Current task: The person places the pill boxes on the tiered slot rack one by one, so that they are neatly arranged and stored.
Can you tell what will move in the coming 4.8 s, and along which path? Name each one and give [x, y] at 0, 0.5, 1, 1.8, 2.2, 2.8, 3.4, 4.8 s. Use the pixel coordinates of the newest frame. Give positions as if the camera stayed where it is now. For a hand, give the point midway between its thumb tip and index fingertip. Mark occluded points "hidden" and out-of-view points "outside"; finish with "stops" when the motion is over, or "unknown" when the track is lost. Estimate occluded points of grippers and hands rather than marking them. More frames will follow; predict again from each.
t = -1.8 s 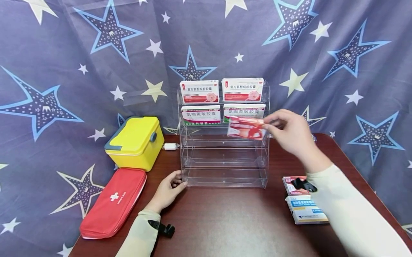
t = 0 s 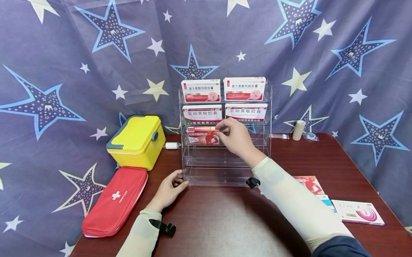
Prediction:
red pill box: [310, 185] [310, 185] [310, 185] [310, 185] [310, 185] [306, 186] [311, 178] [245, 126]
right hand: [212, 131] [220, 131] [285, 144] [305, 172] [306, 178] [307, 182] [316, 171] [258, 123]

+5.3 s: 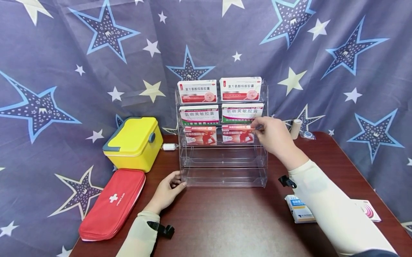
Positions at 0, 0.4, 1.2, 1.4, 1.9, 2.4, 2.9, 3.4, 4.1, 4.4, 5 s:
white pill box with pink arcs: [366, 210] [366, 210] [366, 210] [366, 210] [366, 210] [366, 210] [366, 210] [357, 211] [353, 194] [348, 179] [289, 154]
right hand: [249, 129] [250, 131] [267, 136] [291, 149] [340, 185] [348, 196] [350, 201] [352, 203] [356, 190] [355, 179] [302, 151]

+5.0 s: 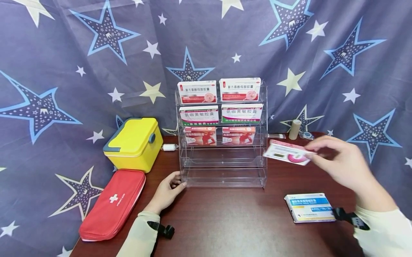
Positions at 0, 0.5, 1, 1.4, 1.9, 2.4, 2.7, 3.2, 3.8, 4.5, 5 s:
white pill box with pink arcs: [288, 153] [222, 152] [203, 156] [199, 159] stops
right hand: [301, 151] [229, 149] [208, 153] [205, 155] [205, 156] [205, 155] [210, 154] [266, 167] [312, 188] [316, 199] [319, 196]

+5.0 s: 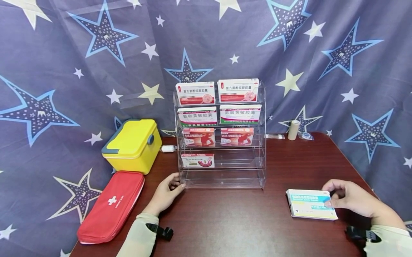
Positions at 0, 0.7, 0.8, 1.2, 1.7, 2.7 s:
blue and white pill box: [312, 204] [312, 195] [311, 192] [308, 171] [264, 148] [235, 155]
right hand: [318, 196] [324, 190] [325, 189] [325, 171] [284, 146] [247, 151]

